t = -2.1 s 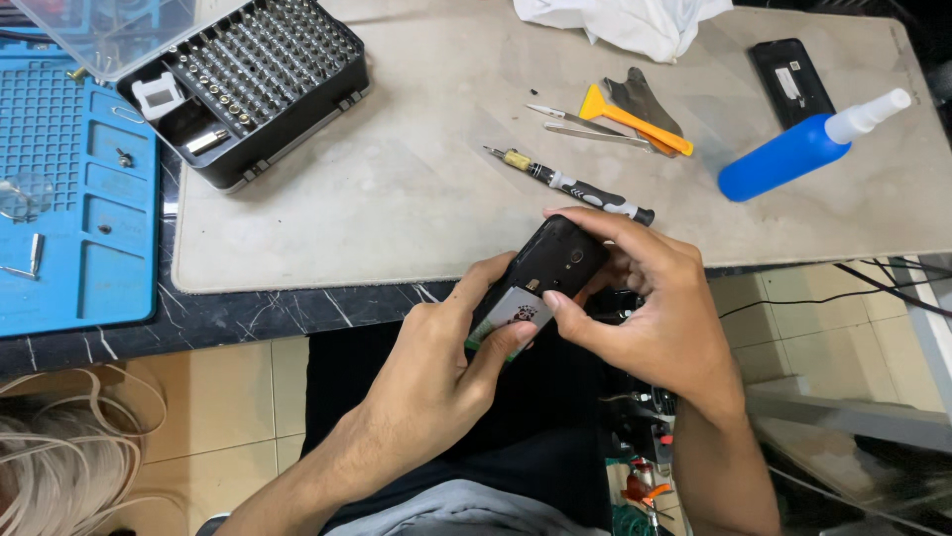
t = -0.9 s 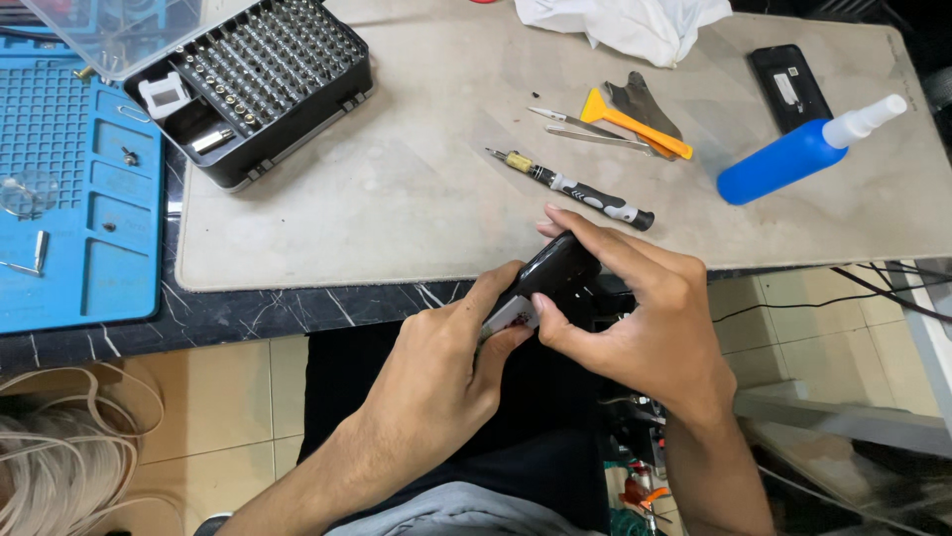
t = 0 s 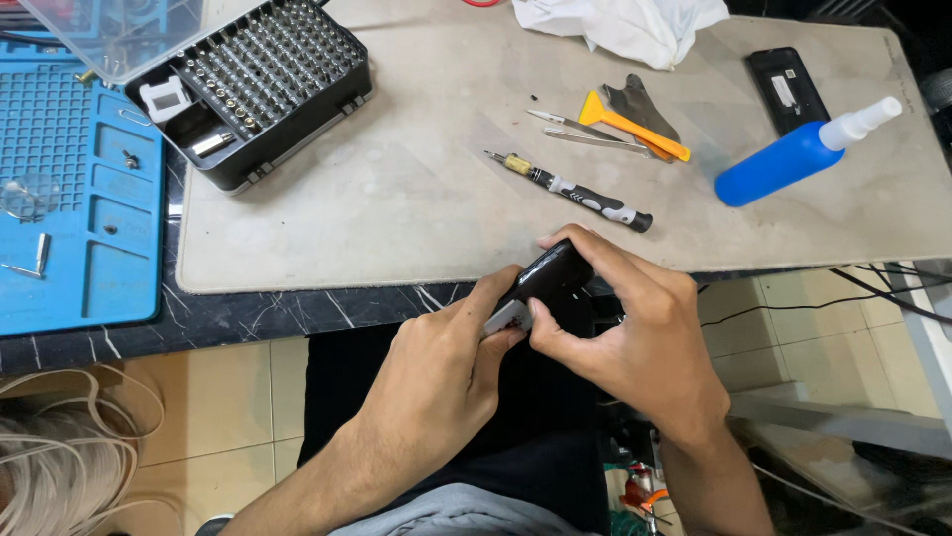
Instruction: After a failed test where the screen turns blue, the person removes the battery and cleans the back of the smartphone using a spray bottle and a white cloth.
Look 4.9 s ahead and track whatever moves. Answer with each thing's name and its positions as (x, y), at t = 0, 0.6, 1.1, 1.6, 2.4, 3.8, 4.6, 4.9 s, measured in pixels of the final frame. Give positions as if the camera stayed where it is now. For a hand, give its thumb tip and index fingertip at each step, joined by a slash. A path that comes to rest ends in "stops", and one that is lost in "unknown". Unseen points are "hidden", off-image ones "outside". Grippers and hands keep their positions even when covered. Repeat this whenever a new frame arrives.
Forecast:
black smartphone: (531, 293) (522, 305) (523, 317) (501, 289) (450, 276) (493, 326) (493, 339) (500, 357)
white cloth: (622, 27) (622, 27) (622, 27) (622, 27) (546, 182) (555, 299) (560, 317) (600, 343)
left hand: (506, 344)/(526, 278) (524, 342)/(526, 281) (524, 351)/(538, 284) (504, 318)/(493, 293) (476, 283)/(471, 221) (497, 314)/(531, 291) (504, 318)/(536, 290) (507, 333)/(547, 323)
right hand: (542, 304)/(552, 255) (557, 310)/(541, 241) (583, 293)/(556, 233) (595, 99)/(580, 56) (569, 187)/(575, 185) (525, 289)/(527, 255) (532, 296)/(532, 268) (586, 307)/(619, 285)

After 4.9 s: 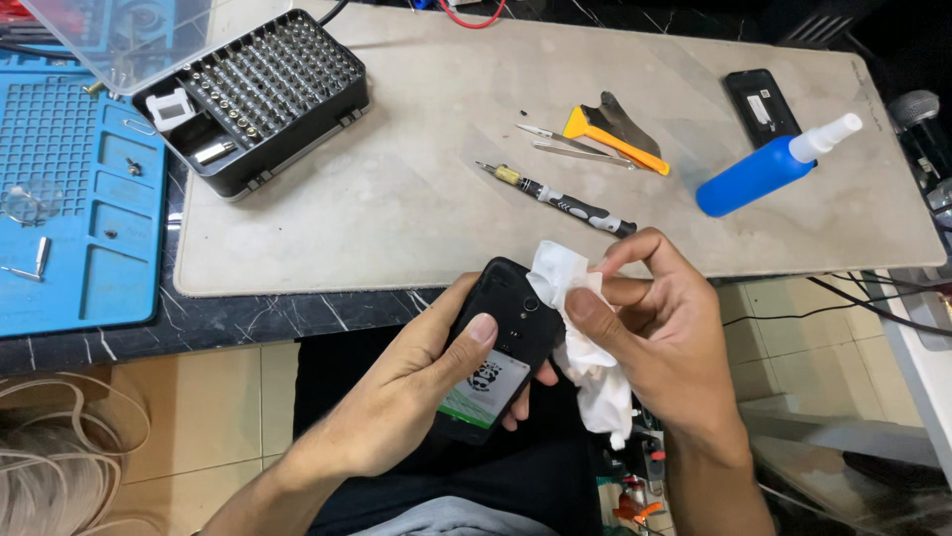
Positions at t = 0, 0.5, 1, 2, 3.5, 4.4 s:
black smartphone: (491, 351) (499, 360) (496, 360) (494, 353) (513, 414) (513, 402)
white cloth: (585, 335) (603, 343) (544, 318) (566, 329) (603, 355) (604, 359)
left hand: (497, 327)/(536, 320) (490, 339)/(542, 325) (492, 338)/(537, 302) (499, 335)/(533, 300) (502, 369)/(553, 363) (504, 358)/(555, 366)
right hand: (573, 305)/(604, 285) (600, 300)/(622, 301) (534, 315)/(559, 306) (536, 315)/(551, 303) (607, 325)/(606, 321) (613, 344)/(610, 336)

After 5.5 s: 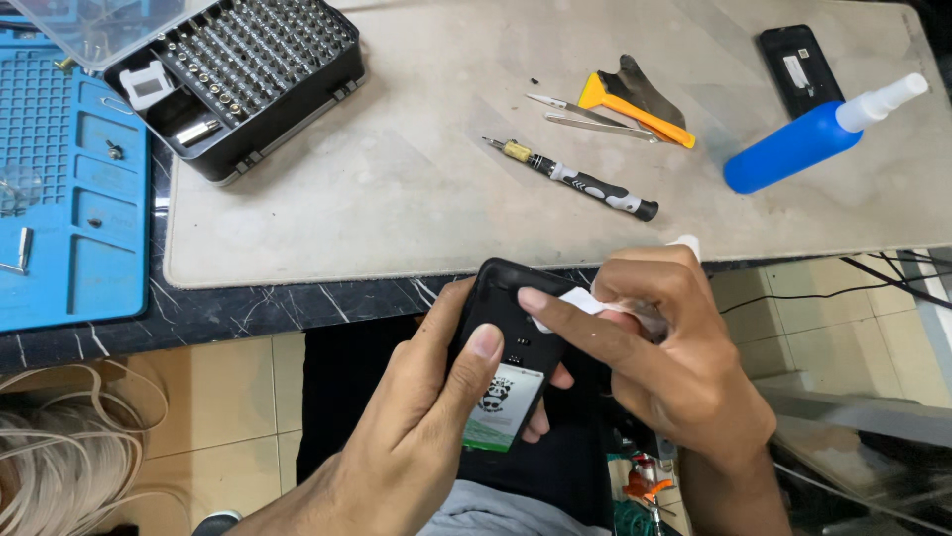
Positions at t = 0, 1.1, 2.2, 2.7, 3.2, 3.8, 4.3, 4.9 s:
black smartphone: (507, 362) (510, 364) (497, 325) (493, 323) (480, 312) (475, 320) (473, 317) (462, 334)
white cloth: (613, 307) (663, 288) (535, 288) (530, 294) (516, 288) (514, 294) (499, 302) (513, 233)
left hand: (497, 334)/(541, 314) (499, 339)/(545, 313) (490, 302)/(514, 266) (489, 301)/(513, 276) (477, 290)/(502, 261) (467, 298)/(498, 269) (470, 298)/(502, 271) (446, 298)/(500, 281)
right hand: (610, 304)/(545, 297) (613, 295)/(556, 312) (514, 278)/(528, 268) (513, 281)/(522, 276) (503, 271)/(515, 270) (502, 269)/(518, 267) (501, 264)/(518, 268) (552, 122)/(571, 119)

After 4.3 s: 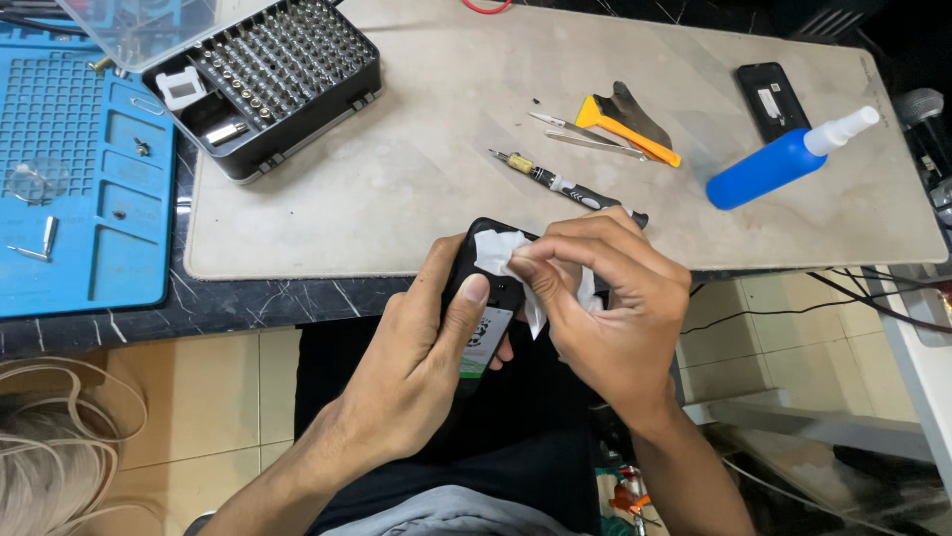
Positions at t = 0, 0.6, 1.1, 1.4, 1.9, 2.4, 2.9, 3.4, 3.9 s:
black smartphone: (485, 307) (476, 321) (452, 313) (459, 315) (472, 321) (453, 295) (452, 268) (451, 249) (479, 241)
white cloth: (527, 274) (540, 219) (468, 135) stops
blue spray bottle: (782, 161) (782, 161) (782, 161) (782, 161) (781, 155) (730, 160) stops
left hand: (485, 287)/(510, 267) (465, 285)/(509, 275) (440, 267)/(485, 267) (452, 269)/(494, 269) (470, 281)/(506, 277) (441, 280)/(470, 194) (515, 312)/(357, 185) (441, 268)/(391, 185) (438, 273)/(425, 185)
right hand: (512, 258)/(528, 262) (558, 134)/(575, 132) (516, 82)/(498, 73) (614, 193)/(623, 172) (741, 134)/(909, 127) (703, 152)/(820, 116) (622, 260)/(614, 232) (494, 303)/(467, 246) (508, 296)/(488, 238)

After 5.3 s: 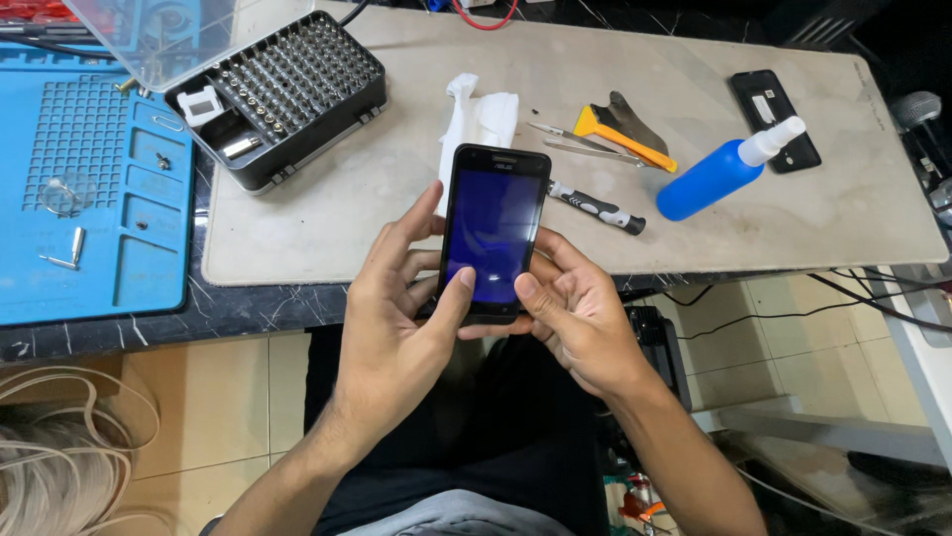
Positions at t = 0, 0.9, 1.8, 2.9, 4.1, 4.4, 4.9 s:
black smartphone: (492, 234) (486, 261) (409, 220) stops
white cloth: (479, 122) (479, 122) (530, 133) (729, 315) (807, 324) (815, 327) (808, 357)
blue spray bottle: (723, 171) (723, 171) (723, 171) (761, 170) (749, 334) (751, 338) (843, 302)
left hand: (469, 279)/(440, 193) (471, 301)/(494, 272) (387, 271)/(410, 238) (661, 247)/(648, 237) (718, 310)/(730, 315) (726, 313)/(738, 321) (708, 313)/(721, 311)
right hand: (519, 289)/(501, 231) (542, 298)/(544, 229) (541, 136)/(545, 143) (708, 174)/(882, 145) (723, 330)/(747, 288) (730, 330)/(752, 297) (851, 292)/(913, 240)

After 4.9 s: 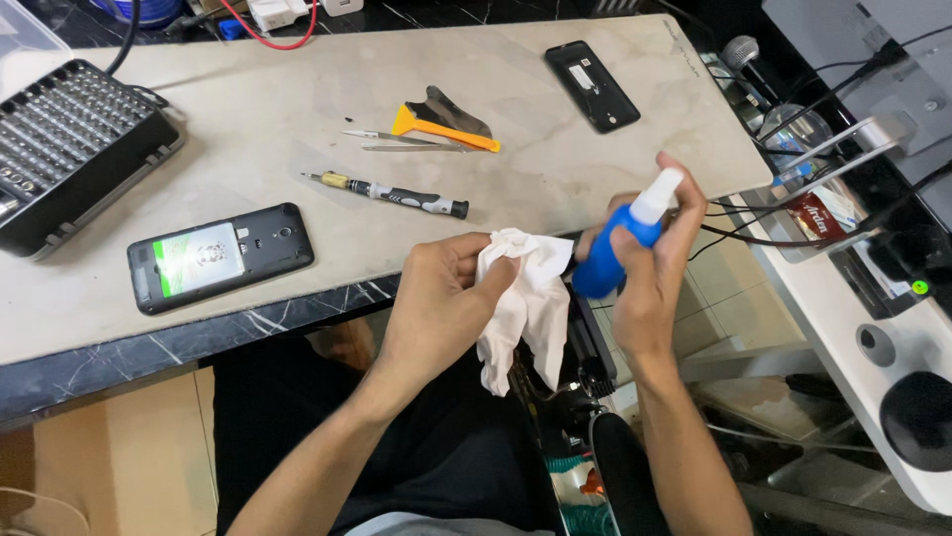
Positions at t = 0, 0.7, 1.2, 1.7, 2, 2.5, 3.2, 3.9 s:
black smartphone: (220, 258) (220, 258) (220, 258) (220, 258) (225, 256) (246, 256) stops
white cloth: (524, 301) (432, 348) (297, 326) (272, 313) (278, 254) (264, 229) (270, 236) (283, 229)
blue spray bottle: (625, 241) (558, 144) (547, 148) stops
left hand: (511, 279)/(528, 274) (429, 317)/(443, 307) (282, 322)/(275, 323) (239, 307)/(286, 287) (238, 288)/(190, 217) (261, 277)/(181, 187) (263, 280)/(191, 191) (261, 279)/(193, 193)
right hand: (618, 230)/(662, 170) (520, 175)/(585, 126) (324, 337)/(343, 306) (296, 296)/(298, 265) (279, 269)/(267, 240) (253, 236)/(245, 208) (257, 250)/(257, 221) (261, 238)/(269, 223)

